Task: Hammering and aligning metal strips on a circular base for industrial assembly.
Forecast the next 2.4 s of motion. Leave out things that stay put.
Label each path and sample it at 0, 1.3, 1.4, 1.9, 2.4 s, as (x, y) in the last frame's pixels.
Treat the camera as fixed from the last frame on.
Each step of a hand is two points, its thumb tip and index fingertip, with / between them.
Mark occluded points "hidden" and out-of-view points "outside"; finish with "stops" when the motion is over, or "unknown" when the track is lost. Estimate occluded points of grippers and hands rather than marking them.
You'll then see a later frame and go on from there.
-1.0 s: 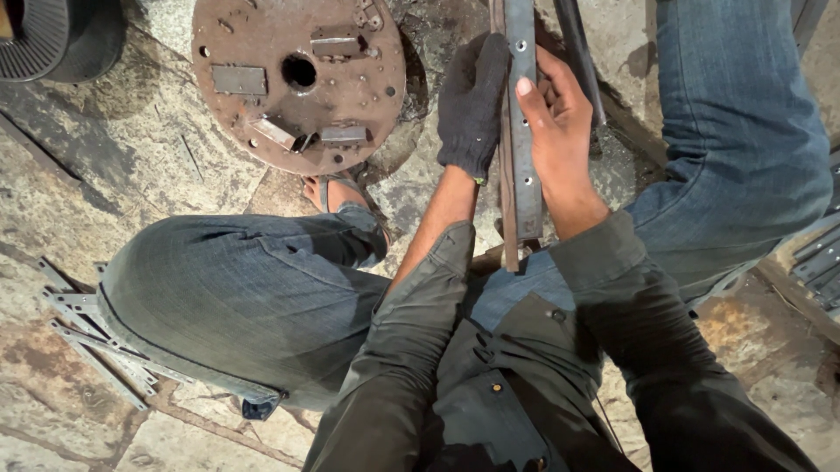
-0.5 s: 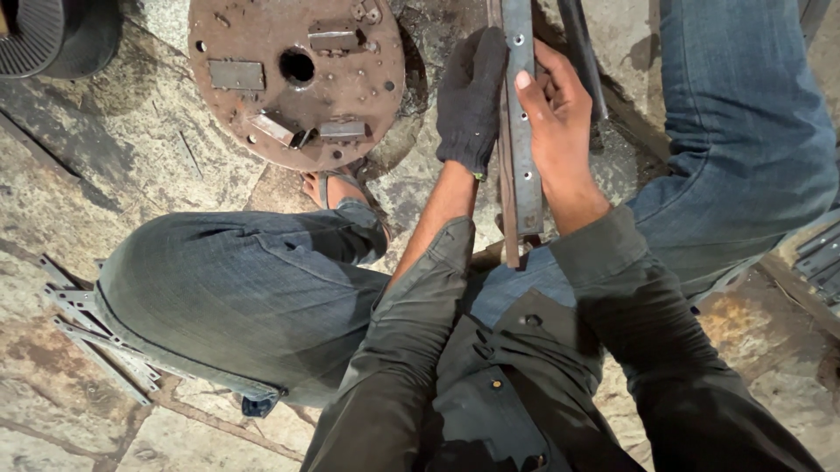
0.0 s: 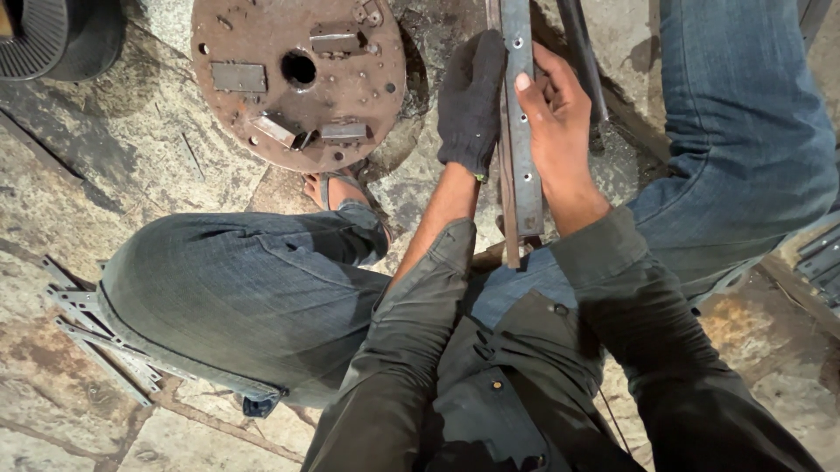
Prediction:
perforated grey metal strip: (520, 115) (578, 124) (581, 117) (349, 111) (349, 94)
hammer with steel pipe handle: (583, 52) (583, 52) (583, 52) outside outside
left hand: (492, 46)/(492, 36) (480, 88)/(473, 53) (488, 102)/(488, 82) (371, 161)/(366, 155) (358, 144)/(351, 148)
right hand: (518, 81)/(522, 49) (549, 97)/(510, 85) (537, 95)/(500, 84) (549, 32)/outside (533, 29)/(548, 30)

